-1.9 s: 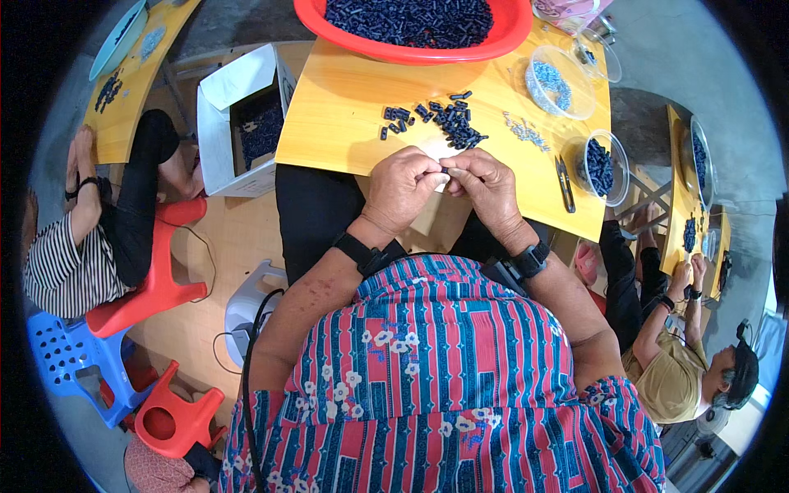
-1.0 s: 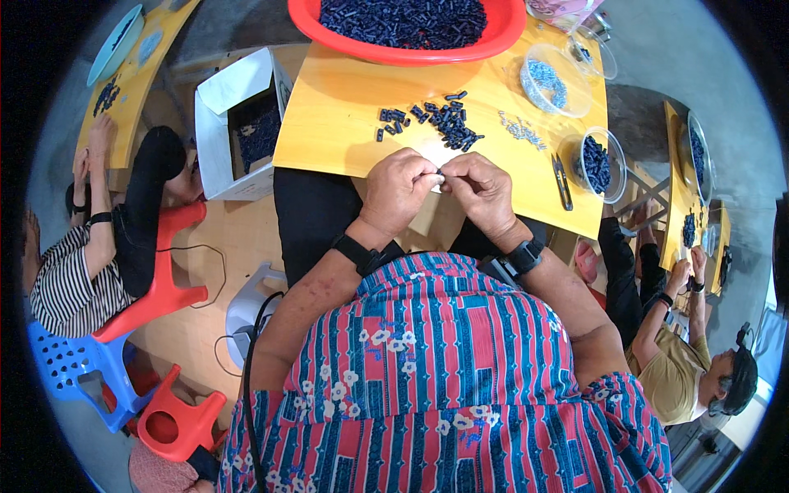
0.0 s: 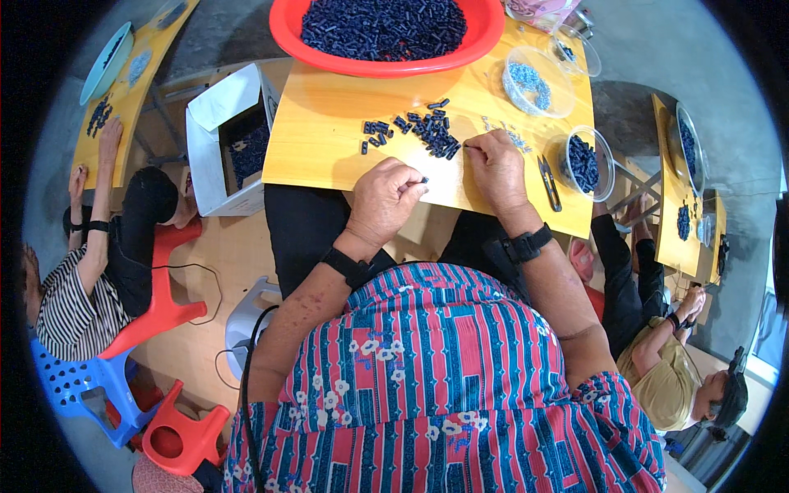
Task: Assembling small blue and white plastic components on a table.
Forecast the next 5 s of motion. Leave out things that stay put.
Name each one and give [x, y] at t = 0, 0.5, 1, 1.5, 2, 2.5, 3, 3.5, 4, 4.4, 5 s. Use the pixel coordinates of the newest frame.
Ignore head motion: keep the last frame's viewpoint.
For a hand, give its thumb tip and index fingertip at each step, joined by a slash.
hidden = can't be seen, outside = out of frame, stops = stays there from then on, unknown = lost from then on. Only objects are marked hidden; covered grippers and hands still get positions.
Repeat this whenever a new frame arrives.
dark blue plastic shell: [465, 145] [473, 151] [444, 163] [438, 175] [436, 176] [433, 178] [432, 168] [431, 159] [430, 149] hidden hidden
left hand: [422, 190]/[416, 186] [423, 189]/[416, 185] [423, 187]/[418, 182] [427, 186]/[422, 182] [427, 187]/[421, 182] [427, 187]/[422, 183] [424, 185]/[420, 183] [423, 186]/[421, 179] [431, 192]/[427, 186] [426, 188]/[421, 168] [431, 208]/[425, 188]
right hand: [472, 155]/[471, 152] [476, 158]/[471, 149] [452, 174]/[446, 167] [442, 170]/[432, 163] [438, 171]/[429, 166] [437, 172]/[429, 167] [433, 179]/[427, 170] [442, 183]/[427, 172] [439, 157]/[431, 141] [375, 187]/[367, 152] [375, 230]/[361, 172]

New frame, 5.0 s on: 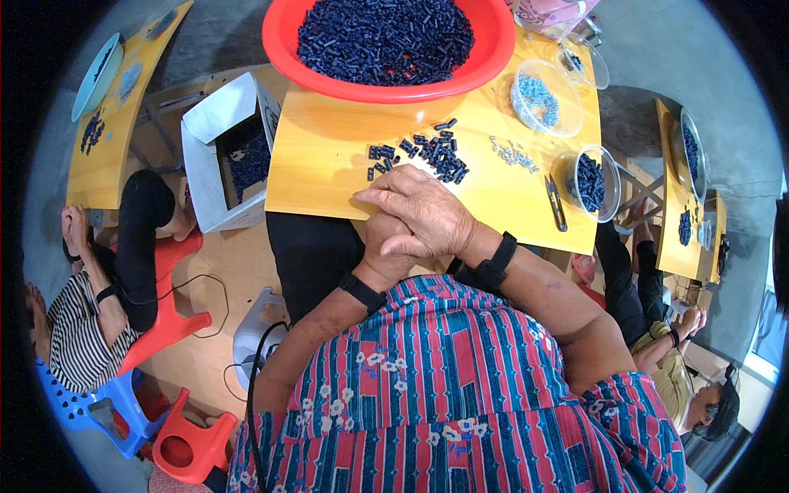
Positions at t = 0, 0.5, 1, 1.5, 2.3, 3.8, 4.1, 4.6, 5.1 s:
left hand: [436, 228]/[430, 208] [437, 232]/[433, 225] [429, 219]/[430, 201] [428, 205]/[423, 202] [428, 209]/[425, 201] [420, 217]/[412, 194] [429, 221]/[422, 199] [430, 213]/[427, 210] [423, 212]/[424, 199]
right hand: [380, 256]/[364, 196] [390, 256]/[379, 200] [393, 224]/[387, 188] [447, 180]/[436, 171] [436, 197]/[428, 188] [369, 255]/[361, 202] [371, 238]/[364, 194] [446, 205]/[431, 190] [455, 200]/[447, 198]

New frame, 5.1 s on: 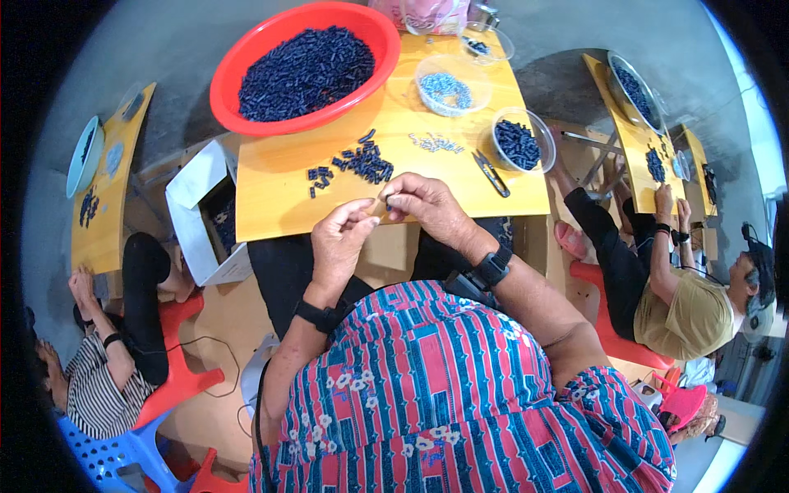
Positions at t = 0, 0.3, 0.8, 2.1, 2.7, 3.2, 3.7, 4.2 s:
dark blue plastic shell: [312, 192] [312, 192] [312, 192] hidden hidden [349, 214] [358, 208] [364, 209]
left hand: [372, 219]/[371, 208] [364, 222]/[365, 212] [366, 223]/[367, 220] [367, 228]/[367, 229] [350, 216]/[351, 202] [358, 216]/[355, 207] [363, 215]/[358, 209] [366, 216]/[362, 211]
right hand: [393, 199]/[387, 199] [517, 133]/[515, 128] [426, 170]/[421, 163] [354, 216]/[341, 204] [365, 213]/[357, 200] [367, 214]/[357, 206] [376, 207]/[370, 201] [384, 209]/[381, 203]

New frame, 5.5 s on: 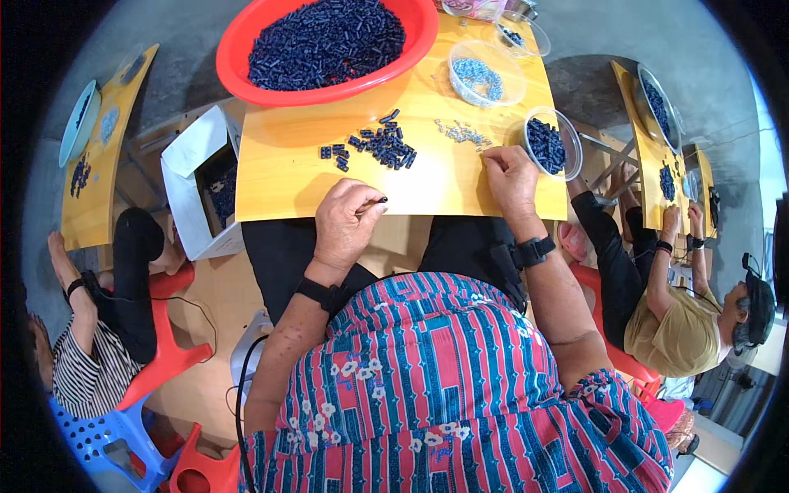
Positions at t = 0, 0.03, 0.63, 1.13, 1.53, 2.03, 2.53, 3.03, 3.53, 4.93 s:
tiny light blue insert: hidden hidden hidden hidden [457, 155] [405, 169] [388, 193] hidden hidden hidden
right hand: [491, 158]/[489, 159] [491, 158]/[489, 159] [487, 157]/[483, 154] [483, 165]/[479, 164] [472, 165]/[465, 157] [422, 174]/[412, 168] [396, 190]/[387, 192] [397, 192]/[386, 191] [400, 190]/[390, 189] [401, 195]/[386, 183]

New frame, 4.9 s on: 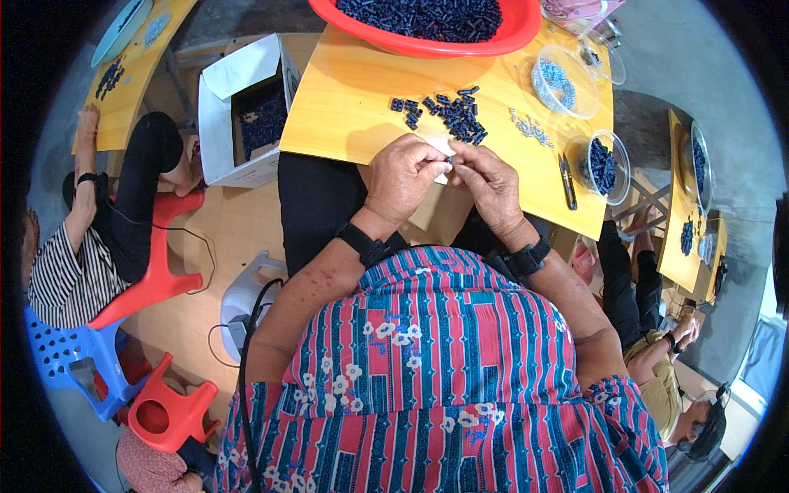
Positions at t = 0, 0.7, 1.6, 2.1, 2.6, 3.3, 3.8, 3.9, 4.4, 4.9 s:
dark blue plastic shell: hidden hidden hidden hidden [482, 135] [495, 145] [472, 162] [464, 161] [460, 161] [454, 165]
right hand: [456, 169]/[446, 153] [455, 179]/[449, 168] [482, 139]/[483, 131] [484, 136]/[486, 130] [487, 140]/[485, 138] [497, 164]/[494, 153] [476, 162]/[470, 161] [468, 161]/[462, 160] [465, 159]/[458, 160] [461, 162]/[454, 164]

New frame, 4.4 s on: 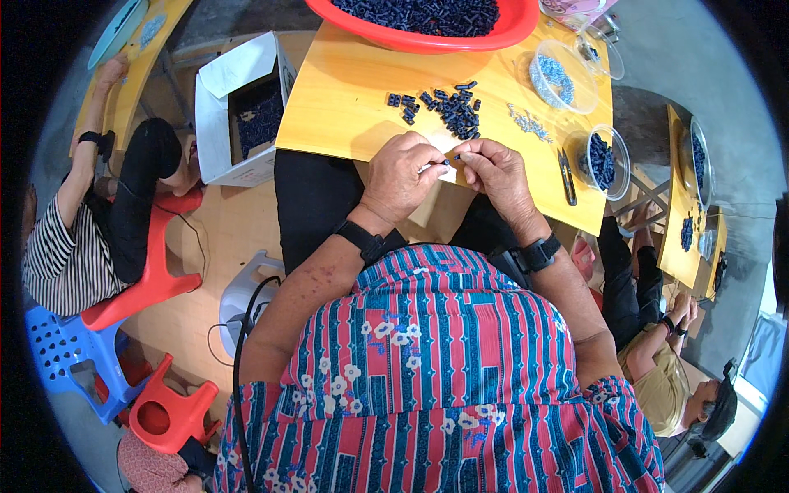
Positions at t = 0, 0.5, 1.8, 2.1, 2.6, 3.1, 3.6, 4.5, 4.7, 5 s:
right hand: [462, 155]/[455, 156] [458, 158]/[451, 160] [458, 158]/[452, 160] [457, 160]/[452, 158] [461, 165]/[453, 161] [452, 173]/[451, 163] [458, 163]/[450, 151] stops

